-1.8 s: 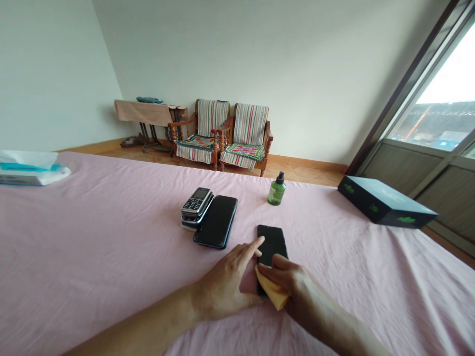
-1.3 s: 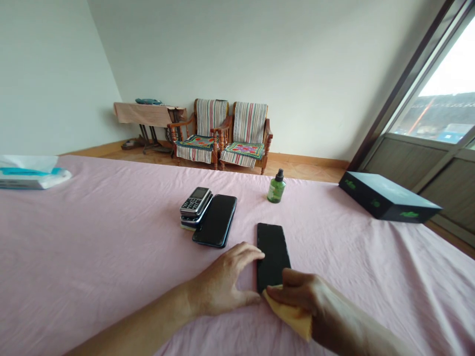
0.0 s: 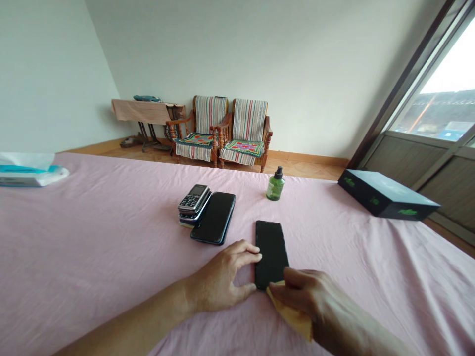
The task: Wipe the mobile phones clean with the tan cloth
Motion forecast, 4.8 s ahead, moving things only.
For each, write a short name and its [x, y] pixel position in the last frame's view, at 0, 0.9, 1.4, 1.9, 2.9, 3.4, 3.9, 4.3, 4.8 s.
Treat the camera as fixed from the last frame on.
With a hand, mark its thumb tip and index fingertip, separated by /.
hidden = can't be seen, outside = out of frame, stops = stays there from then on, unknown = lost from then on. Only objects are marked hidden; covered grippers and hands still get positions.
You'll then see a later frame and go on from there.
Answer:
black smartphone: [272, 254] [270, 256] [271, 257] [270, 255] [269, 258] [272, 259] [276, 263] [269, 256] [269, 257]
tan cloth: [292, 313] [278, 291] [268, 248] [277, 234] [265, 231] [278, 230] [303, 243] [287, 251] [288, 258]
left hand: [256, 290]/[269, 261] [262, 305]/[256, 312] [255, 299]/[260, 307] [255, 297]/[260, 304] [265, 289]/[272, 294] [265, 290]/[270, 297] [264, 296]/[269, 297] [258, 291]/[261, 273] [250, 280]/[261, 252]
right hand: [286, 300]/[272, 307] [269, 283]/[265, 296] [262, 247]/[257, 253] [269, 232]/[262, 222] [263, 229]/[255, 234] [281, 229]/[274, 236] [292, 234]/[291, 241] [276, 239]/[273, 241] [276, 243]/[272, 248]

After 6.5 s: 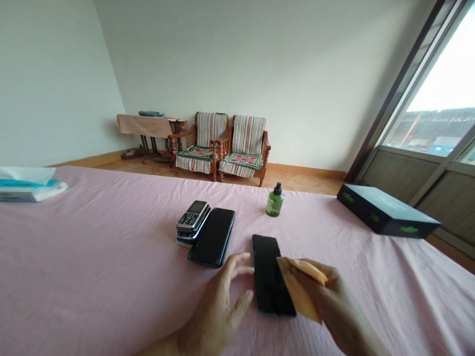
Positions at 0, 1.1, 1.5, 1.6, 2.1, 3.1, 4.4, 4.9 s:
black smartphone: [271, 273] [266, 264] [267, 262] [267, 264] [267, 265] [266, 263] [259, 265] [264, 260]
tan cloth: [301, 285] [291, 293] [290, 296] [294, 292] [300, 256] [302, 257] [264, 262] [256, 270]
left hand: [249, 291]/[249, 258] [253, 295]/[261, 279] [246, 281]/[255, 274] [242, 277]/[252, 270] [242, 275]/[254, 268] [241, 273]/[251, 266] stops
right hand: [287, 267]/[283, 277] [274, 272]/[270, 282] [273, 272]/[270, 289] [279, 268]/[275, 280] [299, 253]/[287, 237] [300, 248]/[295, 245] [276, 260]/[260, 239] [268, 268]/[253, 244]

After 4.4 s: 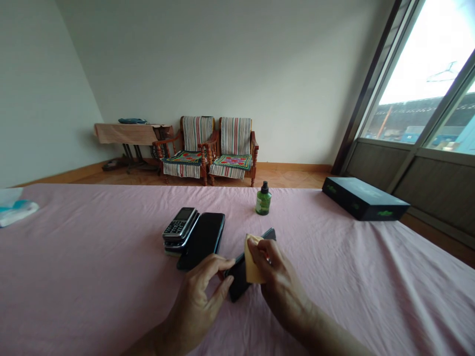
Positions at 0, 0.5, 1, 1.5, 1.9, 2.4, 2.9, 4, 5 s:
black smartphone: [248, 265] [253, 259] [250, 263] [251, 265] [247, 266] [255, 258] [256, 258] [251, 262] [249, 269]
tan cloth: [253, 261] [245, 270] [250, 262] [274, 249] [270, 255] [245, 279] [236, 296] [283, 242] [266, 266]
left hand: [228, 275]/[237, 265] [229, 274]/[237, 264] [229, 275]/[236, 265] [228, 278]/[241, 272] [228, 276]/[238, 269] [225, 275]/[228, 251] [232, 278]/[227, 247] [228, 276]/[235, 264] [230, 281]/[237, 261]
right hand: [265, 258]/[247, 240] [257, 266]/[241, 245] [261, 262]/[245, 240] [281, 252]/[267, 233] [279, 260]/[259, 237] [257, 277]/[235, 253] [241, 293]/[219, 268] [286, 244]/[275, 228] [272, 267]/[255, 245]

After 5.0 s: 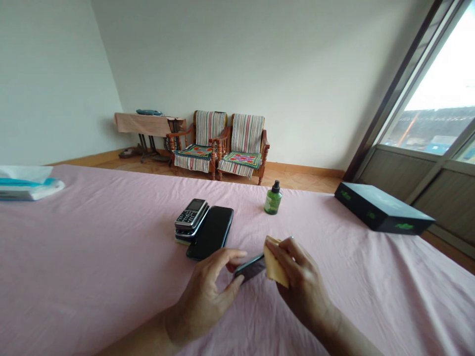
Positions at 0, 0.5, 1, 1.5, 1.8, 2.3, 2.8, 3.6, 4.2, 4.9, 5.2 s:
black smartphone: [258, 265] [261, 259] [261, 257] [256, 259] [266, 254] [262, 255] [256, 259] [267, 259] [258, 261] [260, 257] [260, 257]
tan cloth: [275, 264] [292, 248] [300, 245] [267, 270] [246, 288] [257, 276] [270, 259] [264, 275] [278, 257] [295, 252] [295, 253]
left hand: [238, 274]/[247, 256] [236, 268]/[247, 259] [235, 266]/[245, 256] [234, 264]/[243, 253] [238, 266]/[246, 258] [236, 264]/[242, 255] [235, 263]/[241, 257] [238, 272]/[241, 246] [235, 267]/[245, 256] [234, 264]/[243, 254] [234, 264]/[243, 254]
right hand: [281, 266]/[265, 242] [291, 249]/[282, 230] [297, 240]/[289, 229] [273, 270]/[258, 243] [247, 290]/[229, 265] [258, 277]/[245, 254] [271, 261]/[260, 240] [270, 276]/[257, 249] [285, 260]/[270, 236] [290, 245]/[290, 256] [288, 246]/[290, 256]

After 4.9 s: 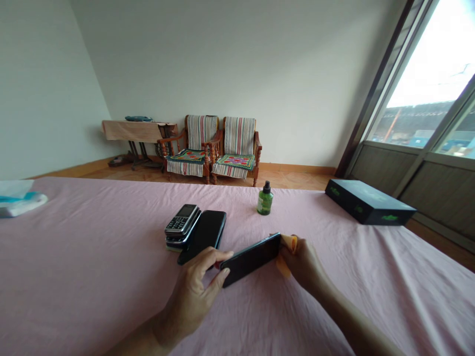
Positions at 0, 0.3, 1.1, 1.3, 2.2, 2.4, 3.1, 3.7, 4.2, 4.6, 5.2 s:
black smartphone: [252, 259] [252, 259] [257, 252] [250, 254] [237, 254] [236, 257] [239, 255] [236, 260] [235, 260] [241, 260] [241, 259]
tan cloth: [286, 251] [287, 252] [288, 254] [279, 263] [243, 301] [260, 283] [267, 272] [260, 286] [254, 292] [281, 284] [274, 271]
left hand: [225, 267]/[234, 257] [225, 268]/[233, 258] [235, 276]/[245, 260] [236, 276]/[242, 259] [228, 278]/[239, 275] [228, 271]/[235, 267] [224, 266]/[231, 261] [224, 269]/[234, 266] stops
right hand: [281, 245]/[282, 255] [279, 246]/[282, 256] [295, 255]/[277, 235] [285, 262]/[269, 242] [254, 305]/[236, 272] [268, 287]/[255, 255] [278, 271]/[264, 244] [270, 284]/[257, 255] [267, 289]/[251, 259] [284, 278]/[271, 248] [276, 265]/[261, 242]

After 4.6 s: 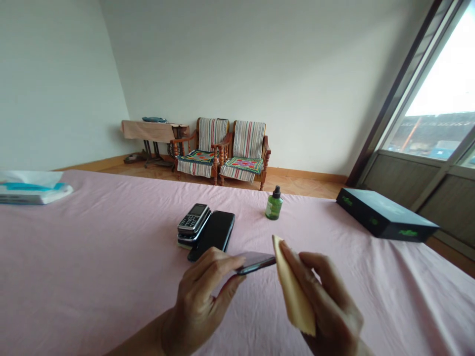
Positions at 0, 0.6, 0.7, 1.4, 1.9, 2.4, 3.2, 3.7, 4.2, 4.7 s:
black smartphone: [254, 261] [254, 260] [254, 260] [253, 260] [253, 264] [269, 269] [269, 265] [264, 265] [263, 263] [269, 258]
tan cloth: [294, 289] [286, 275] [283, 271] [281, 271] [280, 273] [281, 273] [292, 270] [268, 280] [286, 267] [260, 293]
left hand: [240, 272]/[249, 264] [239, 271]/[251, 264] [236, 269]/[249, 264] [236, 270]/[246, 264] [231, 273]/[240, 265] [247, 278]/[256, 268] [234, 263]/[241, 264] stops
right hand: [296, 283]/[285, 251] [288, 270]/[273, 245] [281, 266]/[267, 247] [274, 268]/[264, 258] [268, 260]/[255, 255] [296, 274]/[280, 276] [306, 279]/[290, 268] [286, 283]/[263, 255] [298, 275]/[278, 240] [264, 287]/[248, 258]

